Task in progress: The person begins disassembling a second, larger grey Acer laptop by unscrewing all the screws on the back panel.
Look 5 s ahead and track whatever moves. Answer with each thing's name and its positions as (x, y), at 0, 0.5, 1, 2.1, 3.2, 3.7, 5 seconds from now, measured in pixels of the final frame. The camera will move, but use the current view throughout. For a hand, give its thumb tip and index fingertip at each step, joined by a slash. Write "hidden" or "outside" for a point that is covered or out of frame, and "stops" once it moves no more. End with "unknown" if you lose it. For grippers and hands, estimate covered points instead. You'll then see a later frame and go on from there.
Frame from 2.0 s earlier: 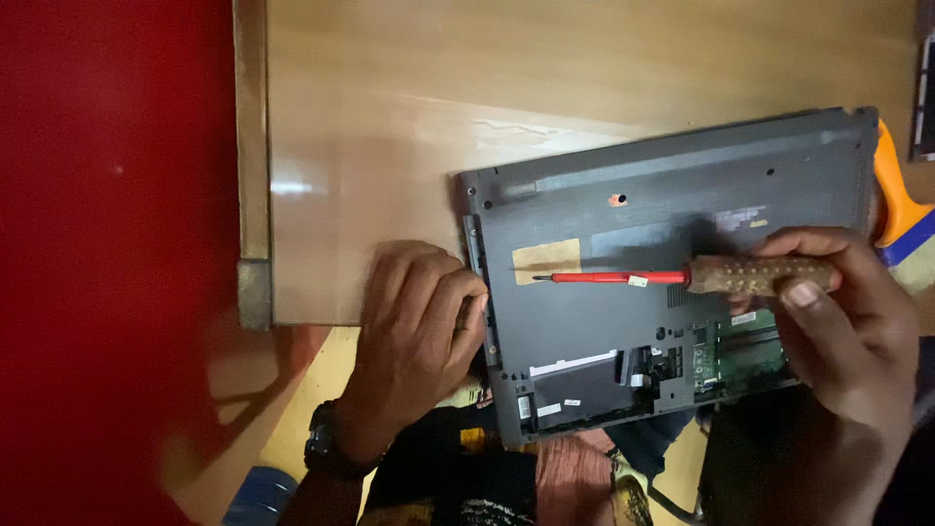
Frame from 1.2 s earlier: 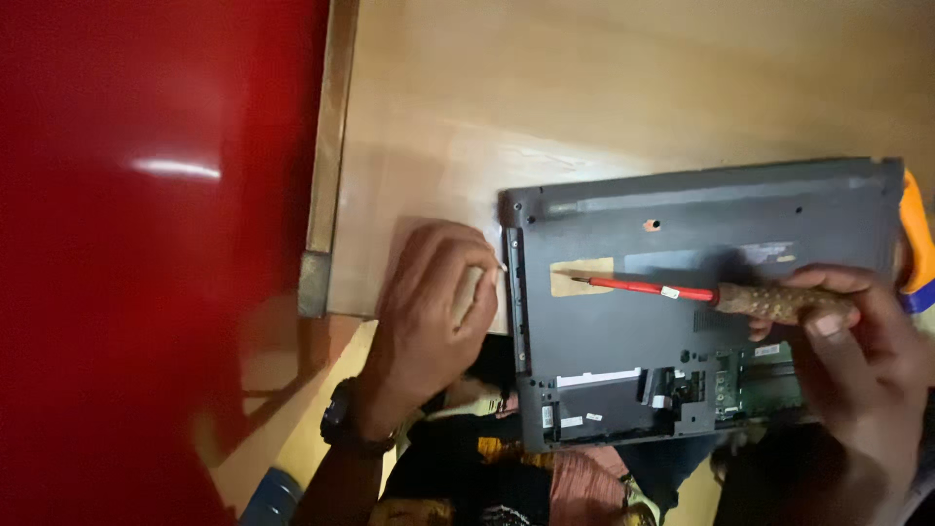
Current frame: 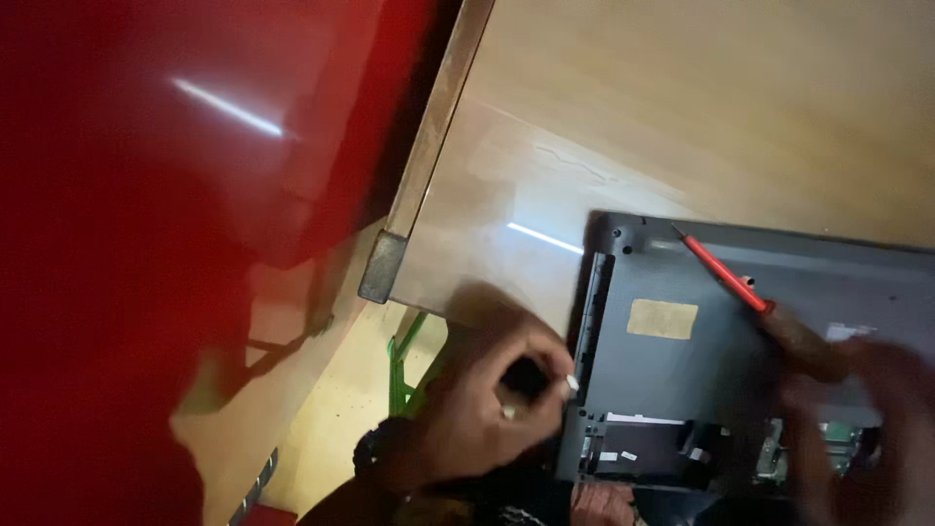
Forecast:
red screwdriver: (765, 307) (750, 318) (750, 318) (750, 318) (726, 385) (767, 367) (727, 306)
small black screw: hidden hidden (563, 216) (582, 196) stops
left hand: (565, 396)/(568, 387) (575, 481)/(597, 441) (562, 229)/(563, 231) (663, 422)/(661, 420) (560, 299)/(574, 288) (591, 286)/(623, 270) (592, 280)/(598, 263)
right hand: (797, 394)/(842, 352) (654, 502)/(610, 461) (699, 458)/(707, 443) (635, 466)/(645, 419) (740, 442)/(743, 401) (840, 447)/(784, 384) (730, 346)/(728, 359)

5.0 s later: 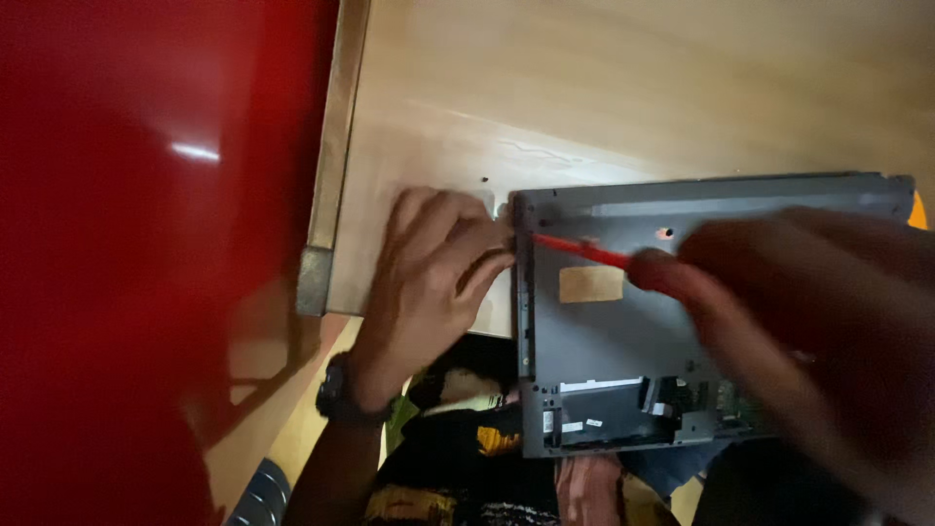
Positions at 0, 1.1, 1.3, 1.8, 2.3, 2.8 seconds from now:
red screwdriver: (637, 264) (666, 141) stops
grey laptop back panel: (701, 310) (701, 310) (701, 310) (716, 326) (715, 325) (713, 314)
left hand: (512, 262)/(510, 245) (518, 439)/(520, 383) (523, 431)/(526, 384) (542, 436)/(531, 368) (543, 428)/(533, 368) (516, 439)/(518, 367)
right hand: (642, 301)/(648, 314) (591, 503)/(583, 463) (561, 503)/(566, 437) (556, 503)/(570, 432) (561, 514)/(570, 434) (654, 416)/(673, 406)

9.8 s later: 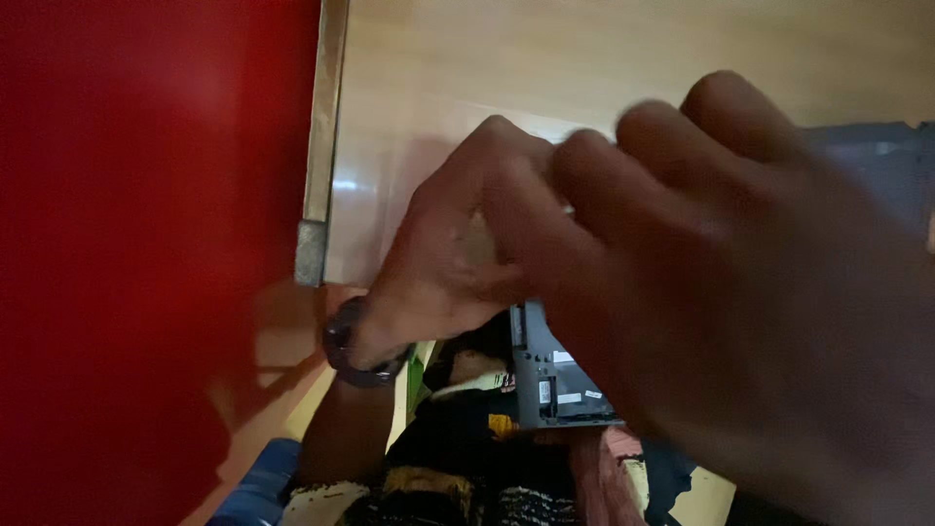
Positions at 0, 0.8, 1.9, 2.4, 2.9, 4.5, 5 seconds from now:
red screwdriver: hidden hidden hidden hidden (584, 152) (817, 234) (786, 280)
left hand: (580, 267)/(560, 198) (529, 271)/(547, 150) (546, 254)/(542, 155) (478, 213)/(502, 181) (465, 192)/(471, 169) outside/(409, 2) (356, 84)/(370, 73)

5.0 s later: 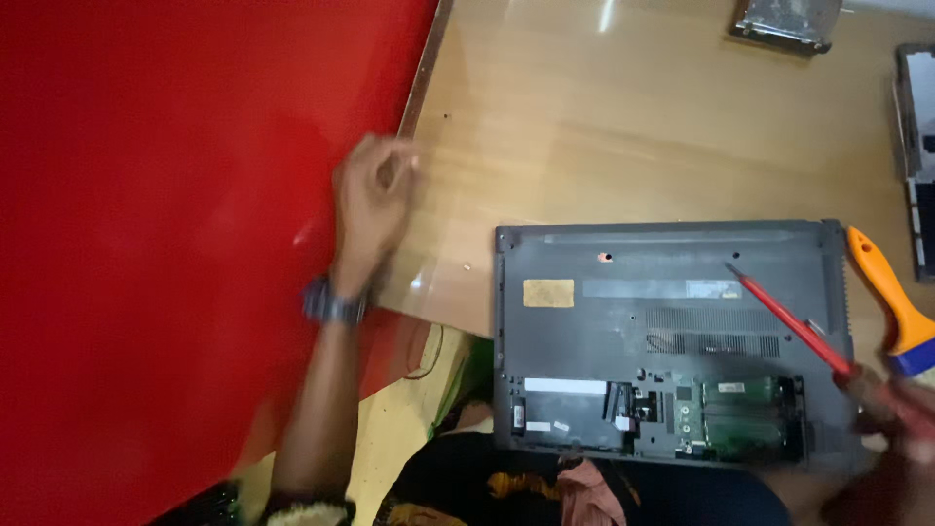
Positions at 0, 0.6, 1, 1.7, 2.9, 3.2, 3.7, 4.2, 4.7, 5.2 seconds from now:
red screwdriver: (722, 328) (683, 365) (661, 373) (650, 416) (732, 184) (689, 158) (673, 159) stops
grey laptop back panel: (672, 339) (672, 339) (672, 339) (672, 339) (672, 339) (672, 339) (672, 339) (672, 339) (665, 333) (715, 358)
small silver screw: (466, 266) (471, 276) (476, 284) (541, 349) hidden hidden hidden hidden hidden hidden
left hand: (412, 168)/(421, 163) (471, 273)/(475, 272) (476, 290)/(482, 290) (538, 352)/(534, 345) (481, 308)/(487, 311) (489, 303)/(494, 308) (497, 315)/(500, 293) (490, 330)/(498, 299) (492, 330)/(494, 291) (566, 304)/(598, 295)

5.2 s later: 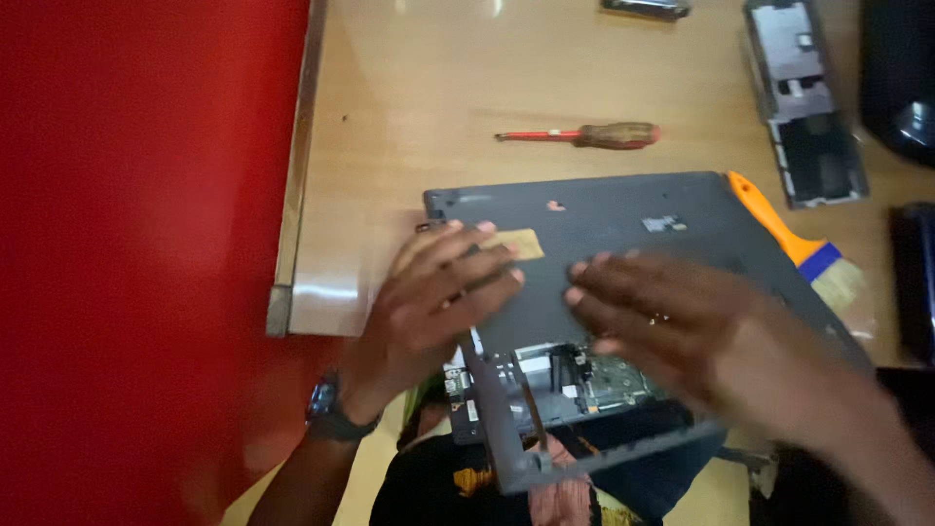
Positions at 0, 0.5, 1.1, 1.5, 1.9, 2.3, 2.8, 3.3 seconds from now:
grey laptop back panel: (636, 314) (563, 67) (626, 136) (706, 85) (581, 22) (521, 32) (465, 43) (452, 37)
left hand: (491, 294)/(517, 280) (377, 165)/(381, 161) (420, 158)/(418, 175) (310, 100)/(320, 99) (343, 142)/(346, 135) (326, 161)/(328, 168) (325, 171)/(329, 175) (328, 172)/(336, 168)
right hand: (633, 365)/(580, 306) outside (796, 254)/(799, 237) (832, 200)/(836, 199) (712, 90)/(727, 78) (642, 74)/(650, 59) (571, 88)/(611, 68) (533, 117)/(572, 73)

